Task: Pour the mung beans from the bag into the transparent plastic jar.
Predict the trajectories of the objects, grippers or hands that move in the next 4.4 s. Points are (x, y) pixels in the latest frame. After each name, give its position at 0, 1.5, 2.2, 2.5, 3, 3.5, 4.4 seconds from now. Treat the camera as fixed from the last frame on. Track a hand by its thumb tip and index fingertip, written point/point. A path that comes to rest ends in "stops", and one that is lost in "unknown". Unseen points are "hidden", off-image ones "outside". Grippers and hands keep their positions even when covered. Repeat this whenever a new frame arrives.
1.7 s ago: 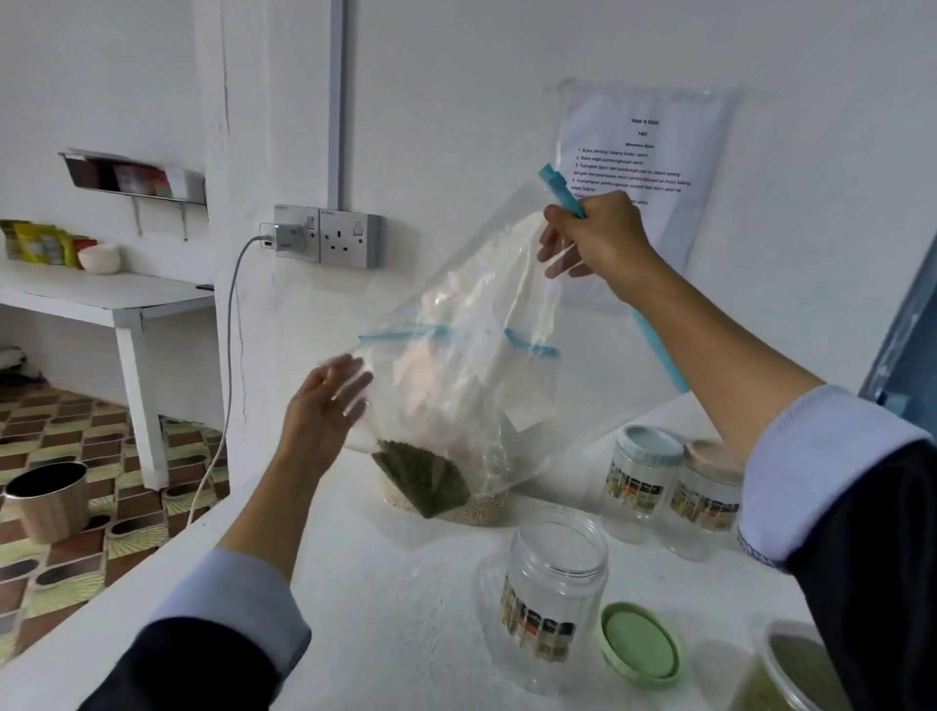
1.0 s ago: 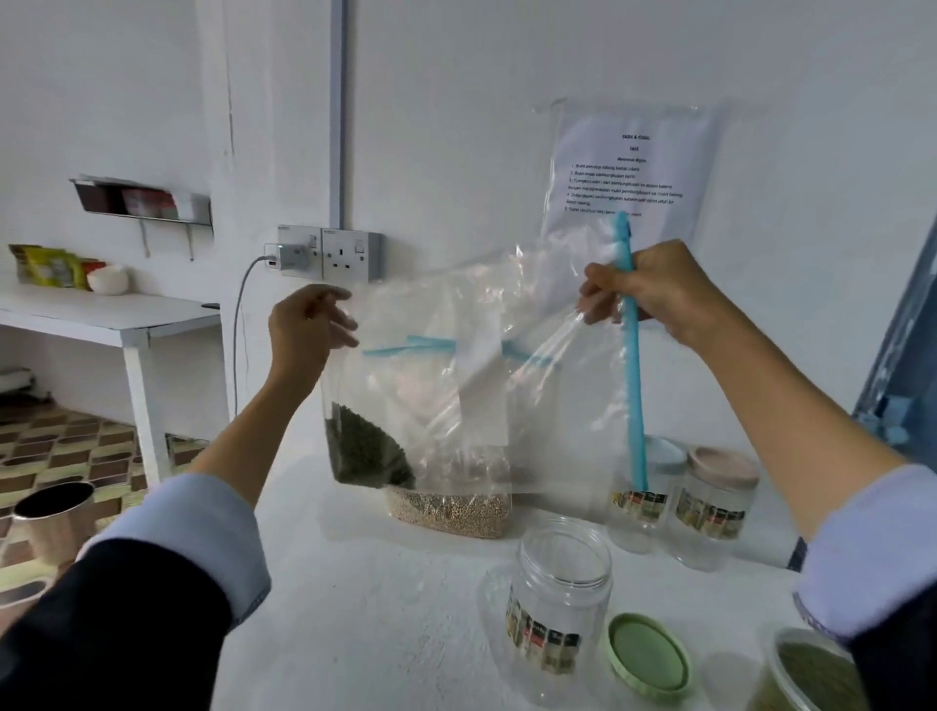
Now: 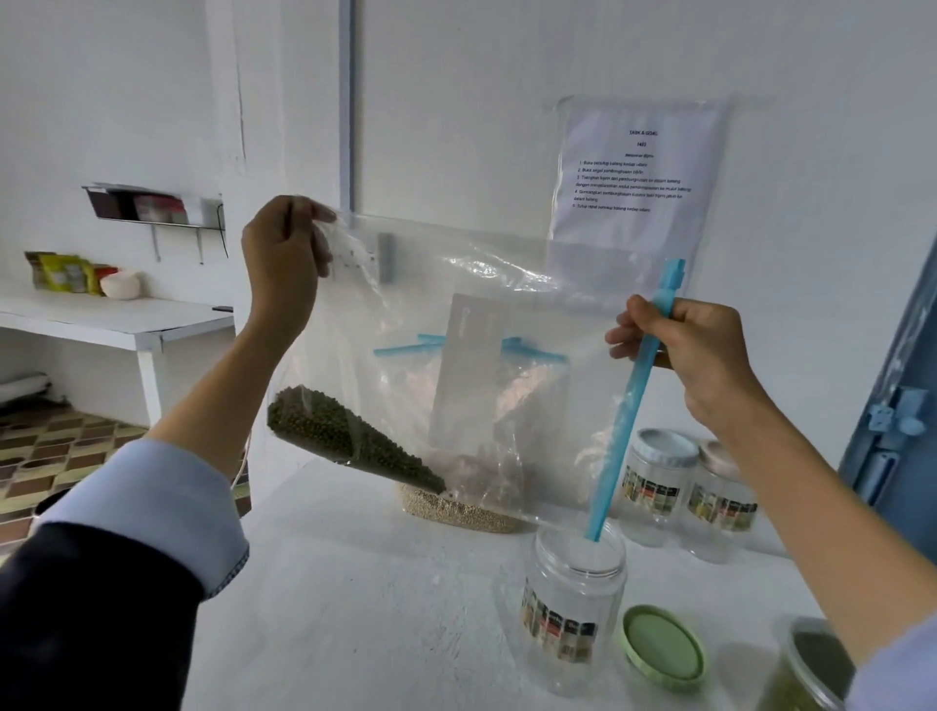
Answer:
left hand: (293, 209)/(330, 219) (309, 184)/(346, 200) (325, 173)/(358, 185) (319, 173)/(354, 189) (302, 181)/(335, 197) (293, 185)/(328, 202) (286, 184)/(324, 198)
right hand: (628, 295)/(621, 317) (658, 329)/(660, 337) (662, 338)/(654, 351) (658, 340)/(653, 353) (649, 336)/(642, 345) (643, 336)/(643, 350) (644, 329)/(645, 338)

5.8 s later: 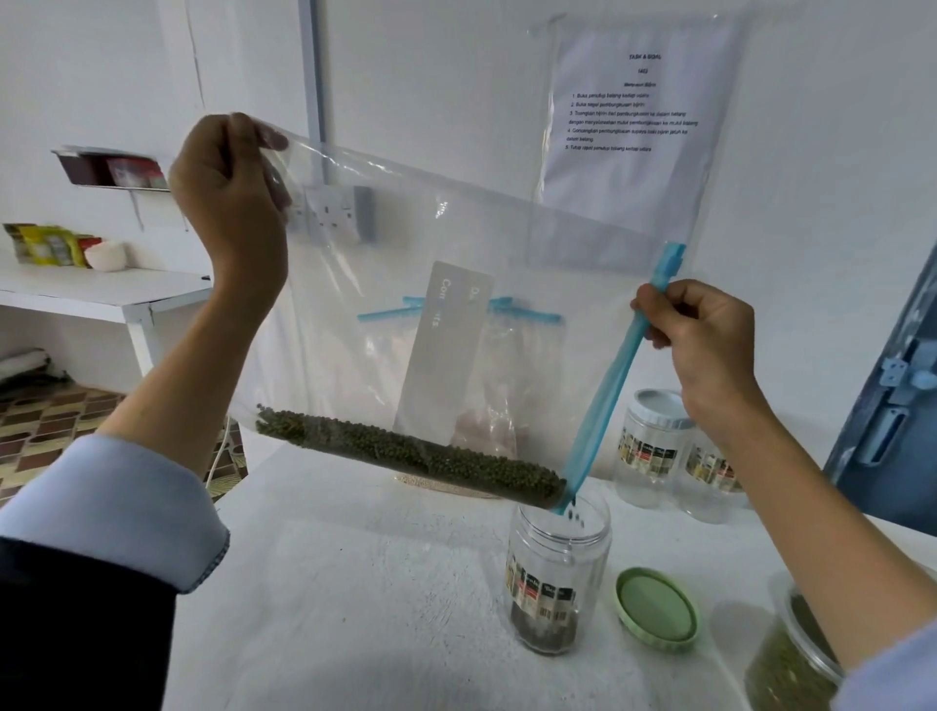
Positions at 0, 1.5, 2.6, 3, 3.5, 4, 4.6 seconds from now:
clear zip bag with blue seal: (447, 334) (444, 334) (417, 331) (413, 331) (418, 327) (422, 327) (416, 331)
left hand: (232, 120)/(273, 142) (221, 115)/(264, 139) (187, 120)/(229, 140) (179, 118)/(222, 142) (181, 111)/(226, 136) (191, 121)/(230, 144) (190, 121)/(231, 148)
right hand: (637, 289)/(639, 303) (637, 295)/(644, 303) (603, 280)/(613, 288) (600, 278)/(609, 288) (607, 278)/(613, 291) (607, 278)/(610, 295) (604, 282)/(609, 300)

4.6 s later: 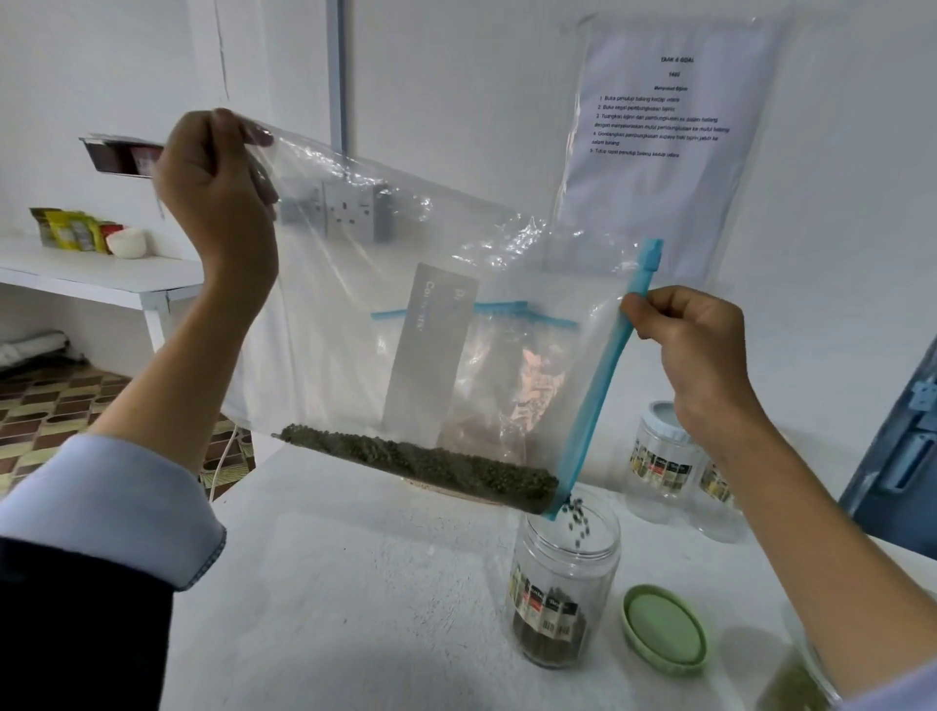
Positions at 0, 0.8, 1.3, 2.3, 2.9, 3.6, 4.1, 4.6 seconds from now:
clear zip bag with blue seal: (432, 334) (433, 334) (436, 340) (443, 337) (450, 336) (457, 328) (458, 334) (464, 338)
left hand: (213, 112)/(253, 140) (205, 111)/(249, 140) (212, 107)/(257, 137) (233, 100)/(274, 127) (246, 91)/(287, 120) (254, 88)/(297, 115) (266, 96)/(304, 123) (273, 79)/(318, 104)
right hand: (628, 291)/(633, 310) (632, 294)/(637, 307) (635, 301)/(637, 314) (640, 303)/(643, 313) (650, 309)/(653, 318) (653, 308)/(655, 321) (654, 316)/(662, 328) (657, 323)/(664, 333)

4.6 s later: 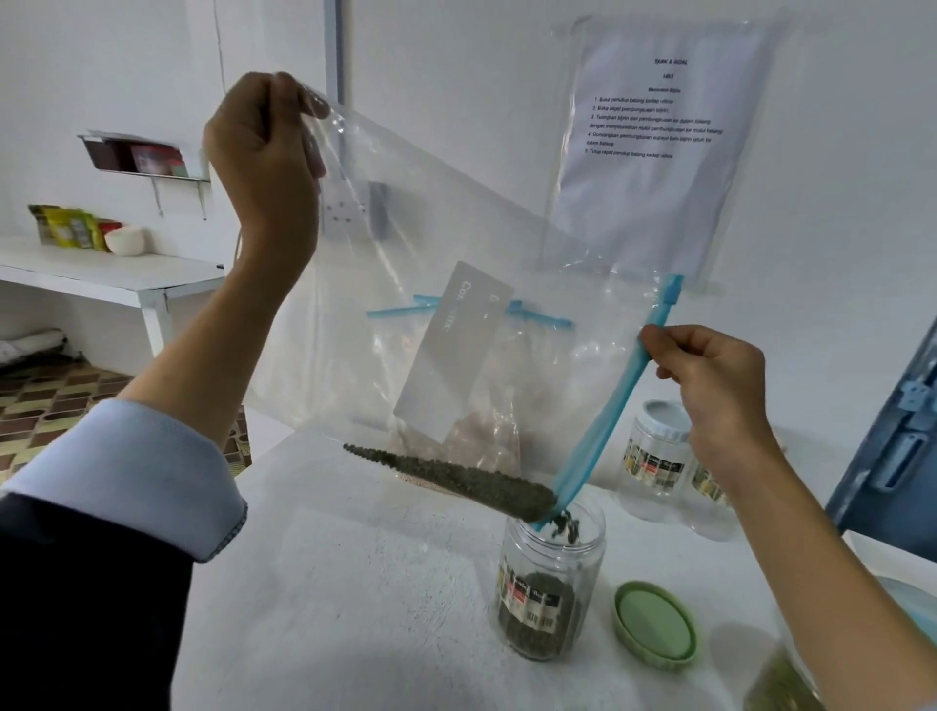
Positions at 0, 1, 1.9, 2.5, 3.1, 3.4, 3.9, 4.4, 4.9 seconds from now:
clear zip bag with blue seal: (455, 334) (467, 328) (474, 332) (475, 336) (484, 332) (490, 332) (503, 335) (504, 334) (522, 336)
left hand: (267, 76)/(311, 102) (288, 61)/(329, 85) (306, 68)/(347, 96) (354, 68)/(355, 99) (381, 60)/(381, 89) (398, 52)/(397, 85) (434, 60)/(432, 93) (460, 57)/(453, 80) (480, 47)/(474, 75)
right hand: (647, 320)/(652, 330) (658, 330)/(660, 343) (660, 331)/(662, 343) (658, 334)/(666, 347) (670, 338)/(675, 353) (676, 338)/(680, 356) (695, 351)/(694, 368) (691, 363)/(688, 379) (711, 366)/(706, 389)

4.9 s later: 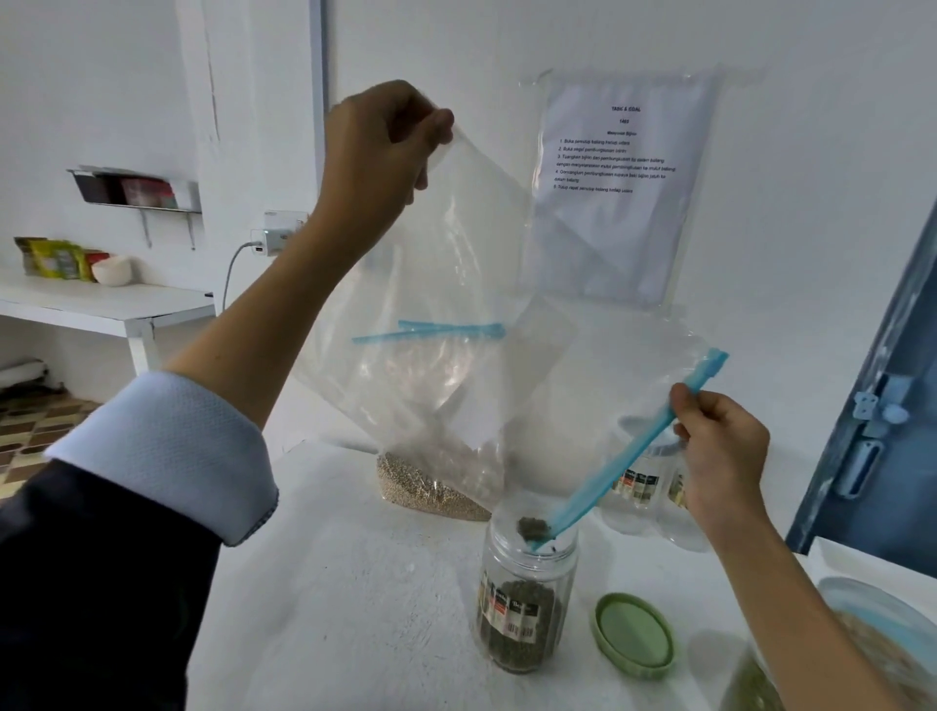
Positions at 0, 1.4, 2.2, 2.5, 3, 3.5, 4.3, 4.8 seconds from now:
clear zip bag with blue seal: (493, 359) (519, 368) (523, 366) (522, 366) (530, 364) (530, 364) (549, 361) (543, 355)
left hand: (446, 112)/(442, 133) (520, 143)/(522, 146) (518, 137)/(525, 143) (528, 134)/(532, 141) (528, 131)/(531, 139) (539, 131)/(548, 138) (565, 126)/(578, 135) (539, 118)/(547, 128)
right hand: (667, 382)/(663, 403) (659, 417)/(659, 433) (668, 407)/(663, 423) (664, 405)/(661, 421) (668, 401)/(665, 417) (662, 413)/(654, 423) (676, 416)/(666, 425) (683, 400)/(680, 413)

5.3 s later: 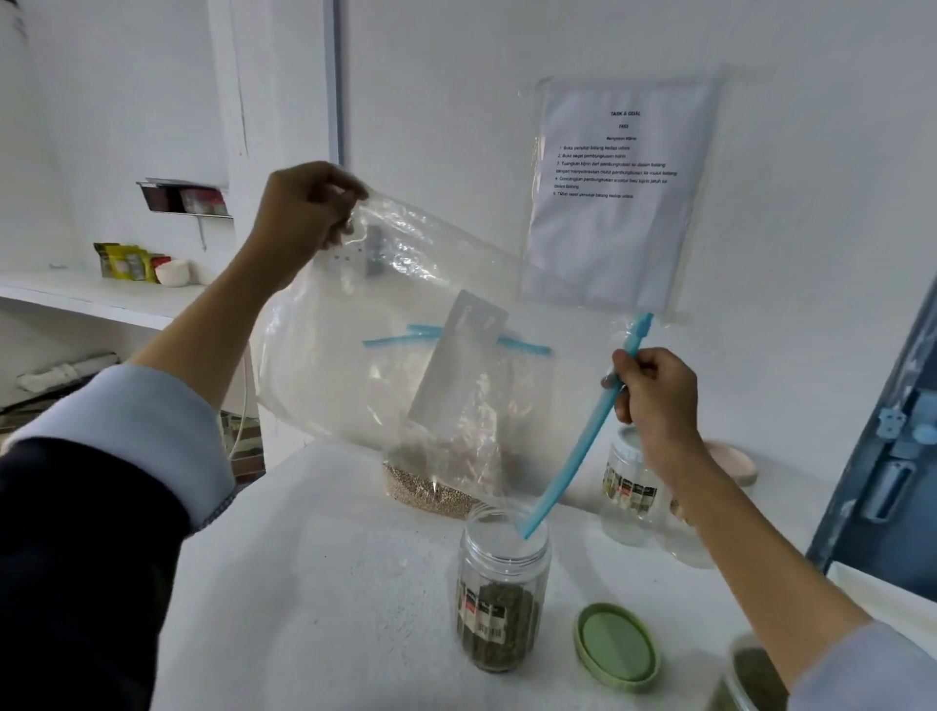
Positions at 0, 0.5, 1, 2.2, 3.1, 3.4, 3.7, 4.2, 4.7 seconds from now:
clear zip bag with blue seal: (451, 359) (477, 340) (670, 359) outside outside outside outside outside outside
long white cardboard box: (890, 600) (890, 600) (890, 600) (890, 600) (890, 600) (890, 600) (890, 600) outside outside
left hand: (347, 199)/(363, 197) (342, 220)/(352, 212) (491, 241)/(511, 257) outside outside outside outside outside outside
right hand: (618, 349)/(619, 364) (662, 251)/(662, 266) (935, 226)/(931, 241) outside outside outside outside outside outside

